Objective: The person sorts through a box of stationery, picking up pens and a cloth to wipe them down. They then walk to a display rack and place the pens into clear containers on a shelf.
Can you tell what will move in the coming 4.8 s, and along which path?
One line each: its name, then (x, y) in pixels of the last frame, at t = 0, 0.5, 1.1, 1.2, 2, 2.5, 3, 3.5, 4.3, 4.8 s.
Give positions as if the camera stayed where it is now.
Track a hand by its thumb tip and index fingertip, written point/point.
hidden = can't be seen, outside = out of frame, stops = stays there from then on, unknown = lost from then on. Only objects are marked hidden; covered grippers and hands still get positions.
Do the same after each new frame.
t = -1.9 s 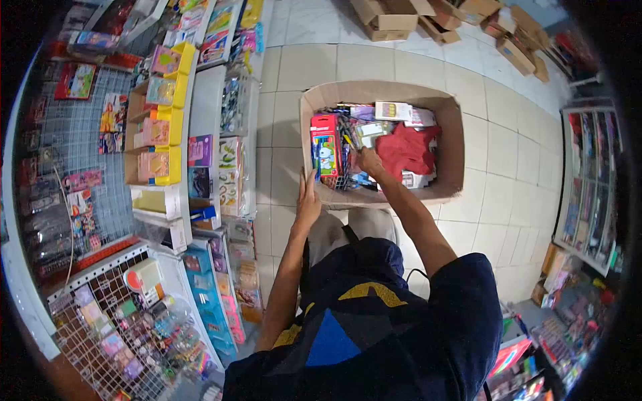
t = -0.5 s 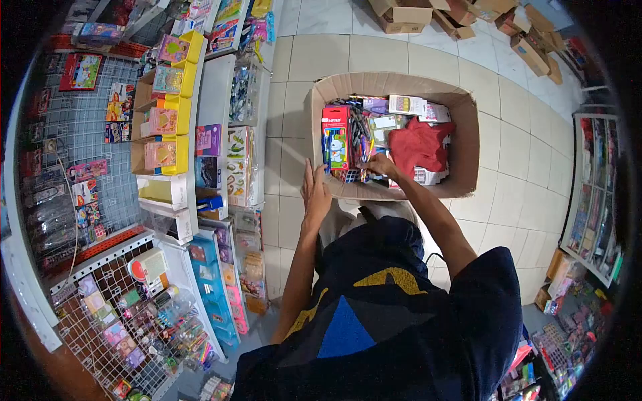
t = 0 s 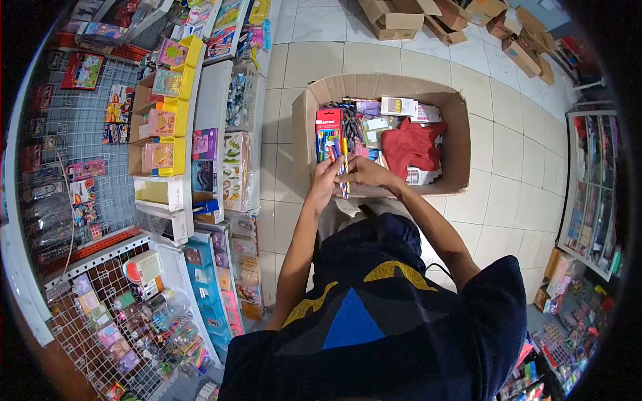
red cloth: (411, 146) (411, 146) (414, 144) (427, 148) (347, 188) (337, 193) (331, 204) (359, 182) (347, 197) (339, 193)
bunch of striped pens with purple, yellow and orange caps: (342, 166) (332, 169) (320, 164) (322, 157) (319, 140) (308, 154) (292, 170) (291, 180) (302, 176) (298, 175)
left hand: (341, 159)/(350, 158) (325, 158)/(330, 149) (308, 152)/(312, 143) (309, 145)/(313, 134) (321, 143)/(333, 132) (314, 147)/(325, 142) (292, 163)/(306, 165) (259, 165)/(269, 163) (270, 158)/(283, 154) (274, 160)/(283, 155)
right hand: (338, 180)/(348, 184) (347, 186)/(351, 183) (429, 142)/(427, 144) (444, 134)/(434, 132) (328, 154)/(338, 132) (322, 171)/(324, 159) (316, 190)/(327, 180) (357, 154)/(353, 157) (350, 200)/(351, 181) (339, 195)/(345, 172)

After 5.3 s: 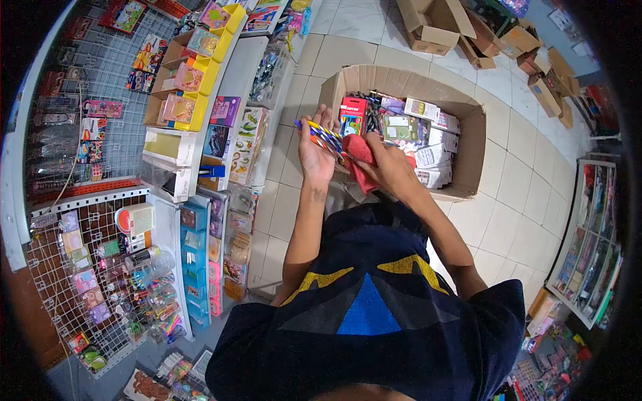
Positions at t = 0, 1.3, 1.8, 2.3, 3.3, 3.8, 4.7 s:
red cloth: (360, 160) (366, 167) (366, 162) (343, 127) (346, 128) (389, 115) (393, 148)
bunch of striped pens with purple, yellow and orange caps: (323, 138) (330, 138) (336, 137) (317, 105) (345, 173) (354, 147) (222, 263)
left hand: (303, 120)/(311, 116) (298, 117)/(308, 119) (306, 112)/(316, 116) (318, 103)/(335, 102) (330, 114)/(353, 126) (345, 122)/(362, 124) (189, 259)/(204, 263)
right hand: (359, 162)/(368, 142) (363, 155)/(367, 140) (364, 148)/(365, 142) (356, 120)/(354, 106) (354, 134)/(365, 107) (398, 110)/(407, 99) (231, 267)/(227, 257)

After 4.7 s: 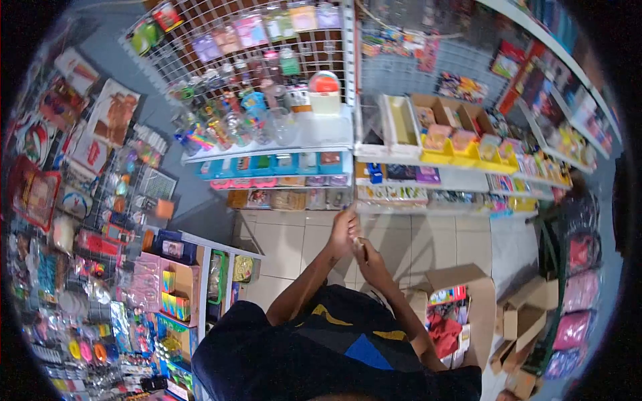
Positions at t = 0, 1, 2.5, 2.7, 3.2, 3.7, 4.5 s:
bunch of striped pens with purple, yellow and orange caps: (357, 241) (244, 99) hidden hidden hidden hidden hidden
left hand: (352, 203)/(351, 219) (241, 94)/(245, 101) (433, 253)/(431, 245) (449, 294)/(455, 278) (443, 292)/(454, 284) (448, 293)/(456, 284) (468, 297)/(466, 295)
right hand: (356, 251)/(360, 242) (351, 258)/(357, 253) (448, 332)/(462, 328) (442, 343)/(448, 341) (460, 312)/(456, 317) (445, 309)/(442, 309) (474, 307)/(471, 303)

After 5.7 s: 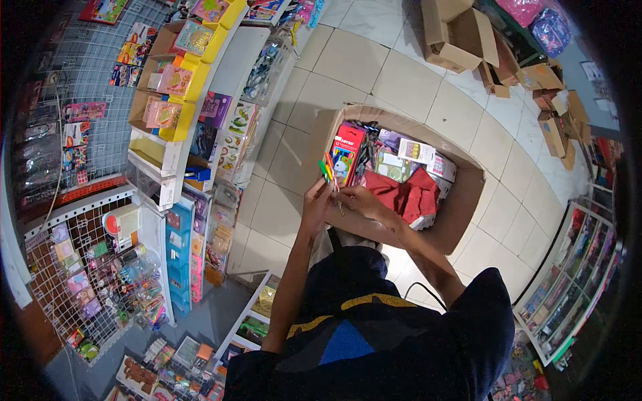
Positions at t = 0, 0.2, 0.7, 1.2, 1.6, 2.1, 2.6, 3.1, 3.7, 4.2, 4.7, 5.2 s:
red cloth: (404, 195) (404, 195) (404, 195) (404, 195) (404, 195) (404, 195) (404, 195) (396, 198) (422, 212) (318, 217) (322, 238) (383, 231)
bunch of striped pens with green, orange and yellow caps: (330, 178) (321, 184) (316, 200) (317, 199) (316, 205) (316, 207) (327, 218) (311, 212) (316, 206) (307, 171) (295, 199) (313, 215)
left hand: (331, 182)/(336, 176) (325, 186)/(328, 181) (318, 201)/(322, 194) (318, 199)/(322, 192) (319, 206)/(321, 199) (319, 208)/(321, 201) (320, 208)/(329, 205) (300, 195)/(312, 199) (307, 180)/(314, 197) (311, 167)/(336, 162) (302, 194)/(320, 207) (296, 183)/(318, 209)
right hand: (335, 199)/(334, 202) (344, 195)/(341, 195) (369, 132)/(368, 127) (376, 135)/(375, 127) (368, 132)/(367, 129) (374, 128)/(377, 124) (339, 237)/(342, 230) (406, 199)/(434, 186) (448, 205)/(440, 196) (312, 225)/(330, 199) (318, 253)/(331, 232) (410, 251)/(395, 228)

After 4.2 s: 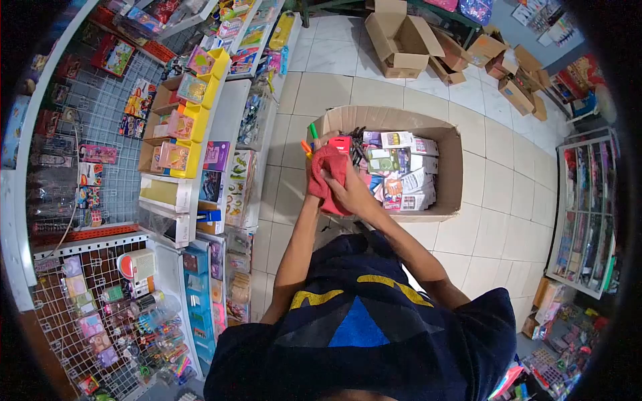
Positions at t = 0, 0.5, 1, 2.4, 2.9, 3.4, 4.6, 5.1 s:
red cloth: (329, 178) (338, 198) (388, 176) (336, 182) (344, 193) (340, 190) (375, 187) (390, 179)
bunch of striped pens with green, orange and yellow caps: (311, 145) (306, 166) (324, 180) (308, 166) (310, 177) (311, 172) (297, 188) (260, 206)
left hand: (313, 138)/(331, 135) (311, 159)/(328, 168) (304, 156)/(327, 173) (313, 160)/(333, 153) (316, 173)/(334, 162) (316, 166)/(332, 163) (275, 174)/(291, 182) (266, 188)/(268, 192)
right hand: (326, 178)/(334, 154) (337, 208)/(343, 182) (413, 177)/(395, 171) (328, 189)/(328, 177) (334, 204)/(332, 189) (332, 198)/(334, 174) (371, 199)/(371, 173) (283, 176)/(268, 190)

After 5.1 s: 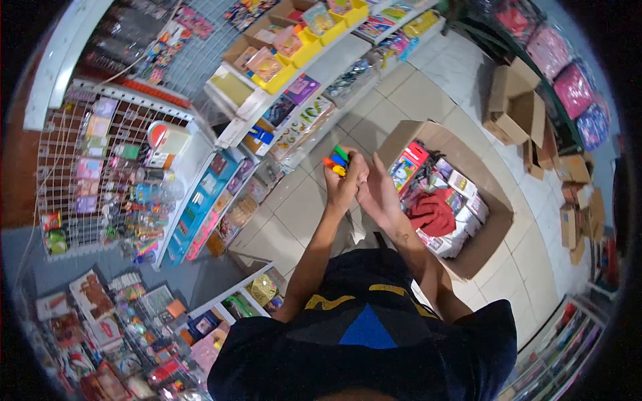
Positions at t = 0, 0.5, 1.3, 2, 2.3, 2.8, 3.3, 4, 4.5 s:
bunch of striped pens with green, orange and yellow caps: (339, 164) (267, 211) (191, 287) (135, 202) (134, 206) hidden hidden hidden hidden
left hand: (356, 154)/(354, 158) (262, 204)/(275, 204) (189, 293)/(188, 290) (317, 293)/(324, 288) (317, 283)/(324, 276) (339, 287)/(345, 287) (411, 240)/(431, 230) (410, 240)/(407, 232) (414, 241)/(410, 231)
right hand: (376, 153)/(353, 154) (280, 229)/(277, 218) (202, 287)/(202, 283) (137, 211)/(139, 207) (136, 210)/(132, 206) (245, 262)/(245, 267) (272, 266)/(272, 264) (443, 289)/(445, 289) (432, 226)/(446, 207)

